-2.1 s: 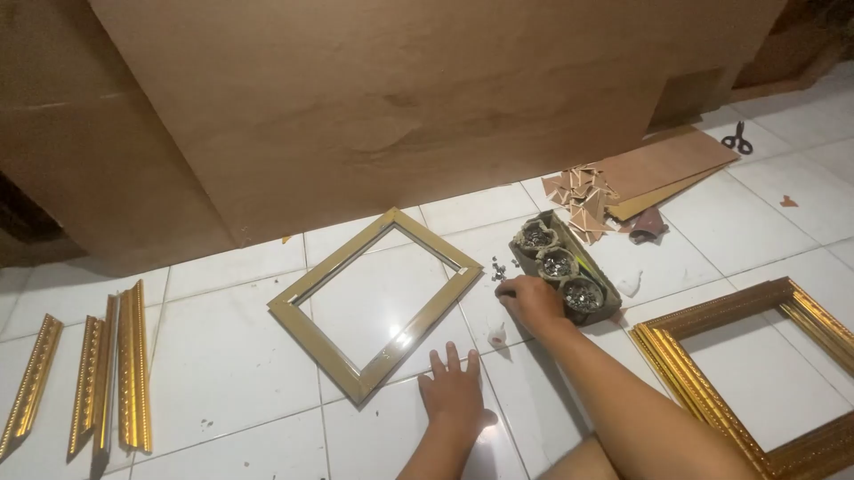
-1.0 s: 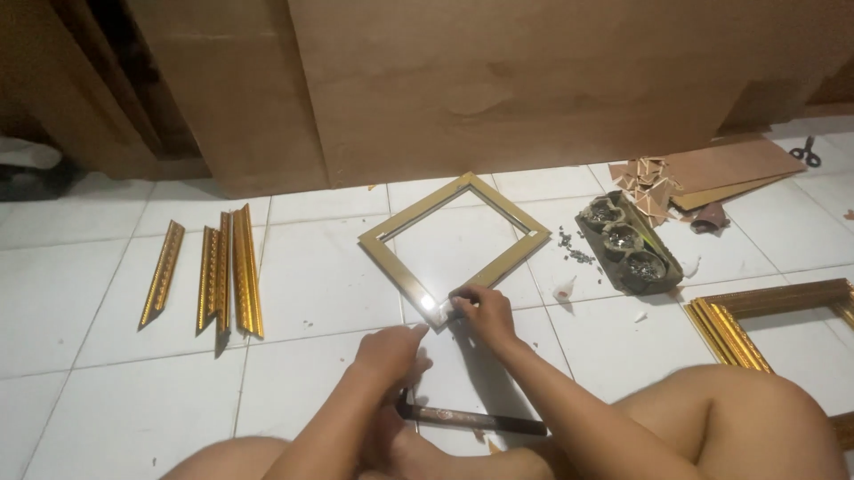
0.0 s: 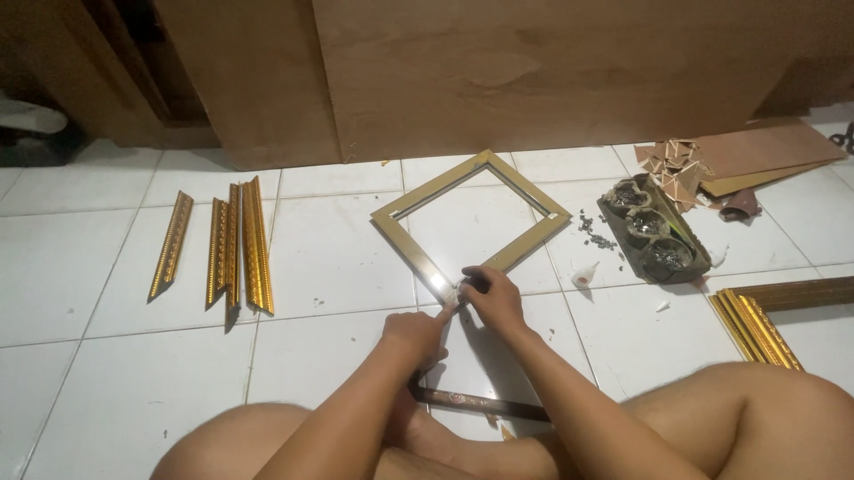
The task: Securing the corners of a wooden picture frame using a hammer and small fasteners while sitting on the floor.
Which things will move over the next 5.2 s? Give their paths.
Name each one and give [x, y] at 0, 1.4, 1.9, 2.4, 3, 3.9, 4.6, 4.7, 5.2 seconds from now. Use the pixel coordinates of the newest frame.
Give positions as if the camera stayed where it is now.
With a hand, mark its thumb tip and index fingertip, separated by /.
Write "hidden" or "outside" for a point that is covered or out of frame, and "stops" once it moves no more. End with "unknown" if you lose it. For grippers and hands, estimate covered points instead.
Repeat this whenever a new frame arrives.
small hammer with wooden handle: [476, 404] [483, 303] [478, 310] [475, 299] [483, 292] [477, 302] [484, 296] [486, 297] [481, 304]
right hand: [463, 286]/[466, 270] [493, 312]/[476, 277] [486, 312]/[467, 283] [483, 304]/[465, 273] [482, 299]/[473, 260] [483, 310]/[464, 271] stops

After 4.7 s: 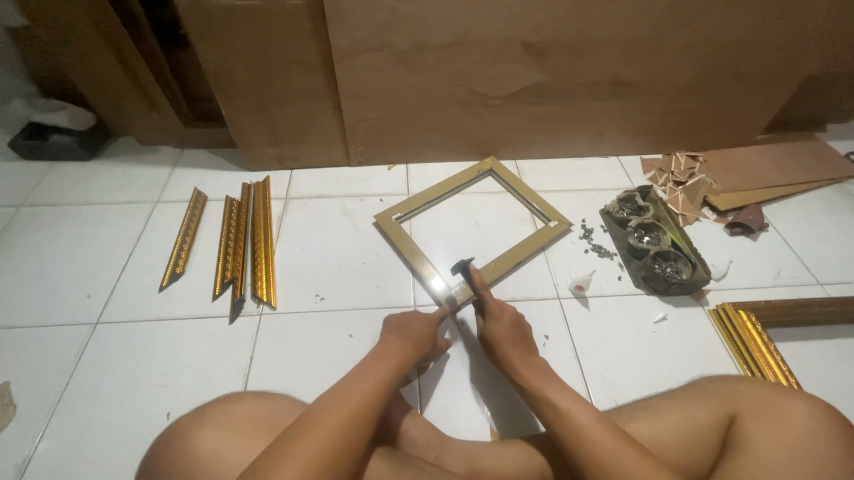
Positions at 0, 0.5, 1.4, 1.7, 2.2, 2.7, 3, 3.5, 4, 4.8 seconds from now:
olive-gold wooden picture frame: [472, 232] [471, 232] [472, 230] [471, 231] [468, 226] [456, 223] [455, 222] [452, 215] [416, 228] [464, 236]
small hammer with wooden handle: [479, 297] [474, 303] [472, 308] [491, 329] [470, 356] [480, 366] stops
left hand: [450, 347]/[449, 315] [448, 345]/[448, 314] [448, 343]/[447, 313] [450, 332]/[445, 308] [443, 285]/[409, 281] [407, 263]/[402, 255] [402, 276]/[376, 276] [395, 258]/[387, 257] [300, 247]/[310, 251] [451, 299]/[425, 285]
right hand: [479, 305]/[470, 265] [478, 308]/[466, 271] [480, 311]/[465, 284] [484, 312]/[492, 340] [472, 333]/[466, 331] [479, 328]/[469, 309] [473, 310]/[467, 317] [513, 279]/[486, 289] [511, 271]/[519, 289] [474, 285]/[464, 302]

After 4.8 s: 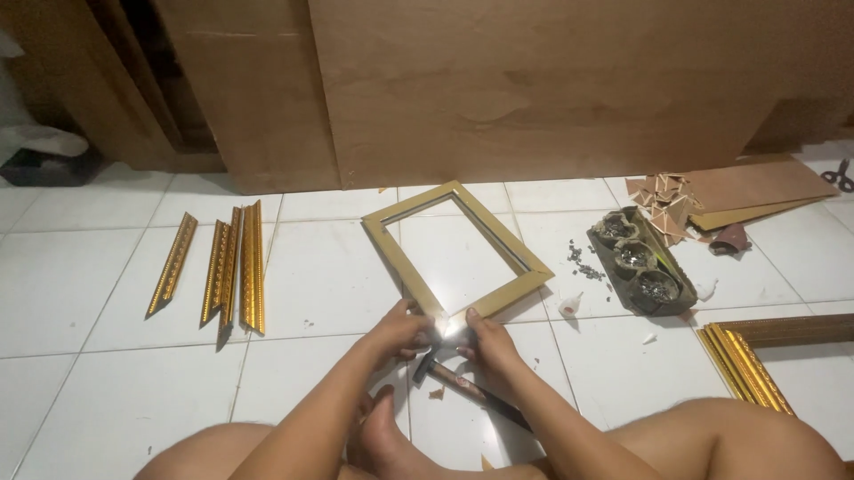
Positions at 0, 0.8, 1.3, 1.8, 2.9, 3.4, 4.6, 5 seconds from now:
left hand: [443, 323]/[418, 309] [429, 327]/[420, 298] [421, 339]/[429, 304] [421, 334]/[428, 306] [417, 336]/[428, 303] [419, 335]/[429, 303] [419, 339]/[426, 319] [423, 340]/[426, 322]
right hand: [466, 308]/[457, 326] [470, 315]/[465, 325] [599, 226]/[598, 233] [581, 279]/[574, 272] [594, 264]/[591, 263] [586, 279]/[587, 275] [546, 255]/[550, 249] [449, 304]/[448, 291]

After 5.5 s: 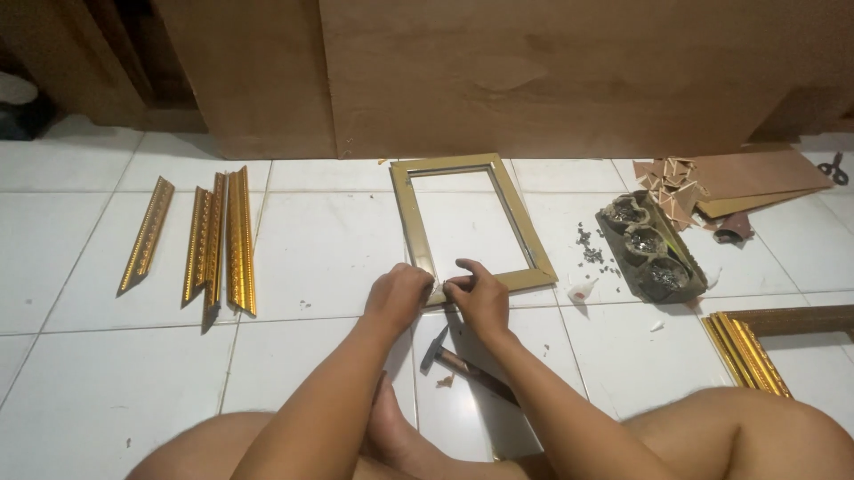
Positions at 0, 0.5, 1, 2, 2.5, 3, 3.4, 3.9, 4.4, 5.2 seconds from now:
small hammer with wooden handle: [471, 372] [471, 372] [471, 372] [471, 372] [471, 372] [471, 372] [471, 372] [471, 372] [489, 381] [469, 306]
left hand: [422, 293]/[426, 296] [432, 284]/[429, 289] [435, 289]/[432, 284] [434, 287]/[429, 288] [434, 284]/[436, 266] stops
right hand: [448, 290]/[457, 264] [449, 291]/[455, 270] [450, 290]/[456, 271] [450, 291]/[455, 271] [450, 293]/[449, 264] [445, 293]/[448, 260] [445, 293]/[450, 261] [445, 290]/[454, 259] [459, 374]/[465, 358] [466, 309]/[451, 275]

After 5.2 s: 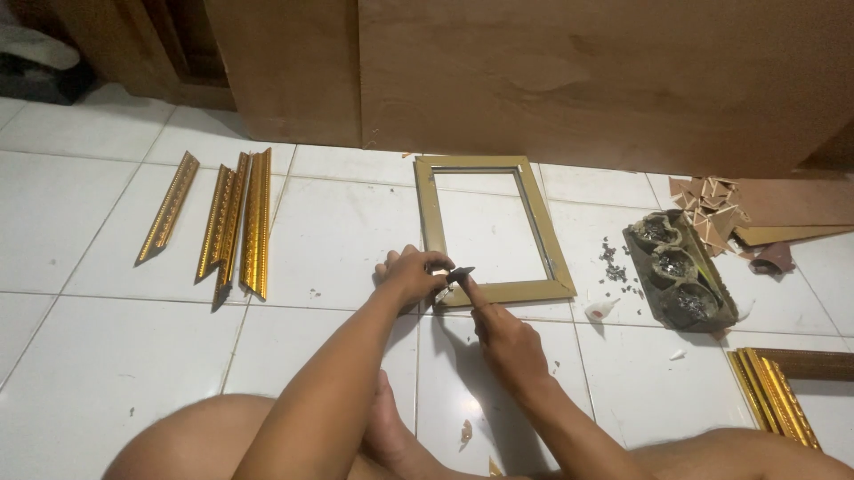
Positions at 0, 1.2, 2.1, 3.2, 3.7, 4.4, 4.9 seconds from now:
left hand: [449, 280]/[452, 267] [438, 308]/[387, 260] stops

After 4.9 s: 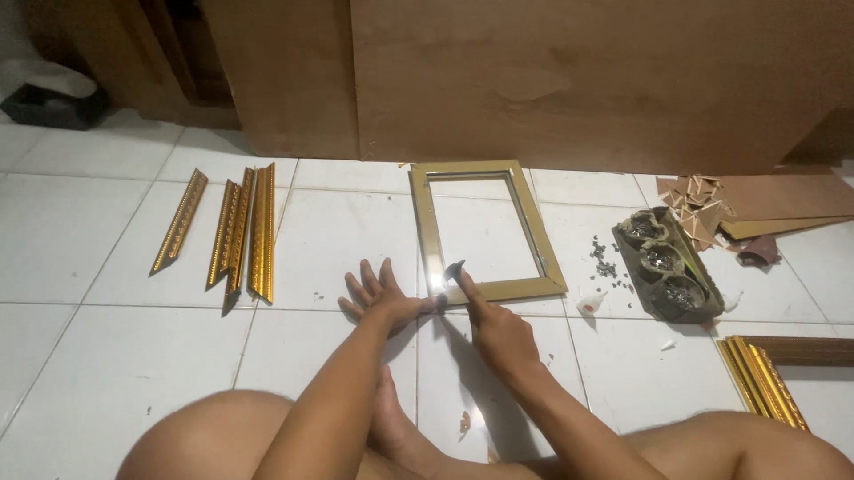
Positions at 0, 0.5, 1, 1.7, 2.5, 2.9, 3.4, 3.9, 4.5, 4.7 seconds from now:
olive-gold wooden picture frame: [484, 233] [487, 235] [477, 240] [446, 244] [490, 245] stops
small hammer with wooden handle: [474, 305] [475, 307] [487, 365] [502, 380] stops
left hand: [438, 303]/[385, 262] [440, 303]/[385, 262] [407, 307]/[372, 273] [435, 286]/[410, 291] [435, 277]/[414, 282] [435, 290]/[402, 274] [441, 289]/[396, 273] [438, 283]/[392, 272] [436, 297]/[382, 267] [438, 301]/[384, 268]
right hand: [476, 308]/[461, 271] [479, 312]/[462, 278] [473, 350]/[485, 372] [495, 312]/[500, 305] [507, 291]/[494, 298] [531, 286]/[522, 283] [641, 277]/[641, 271] [611, 282]/[616, 286] [626, 265]/[624, 262] [581, 260]/[581, 255]

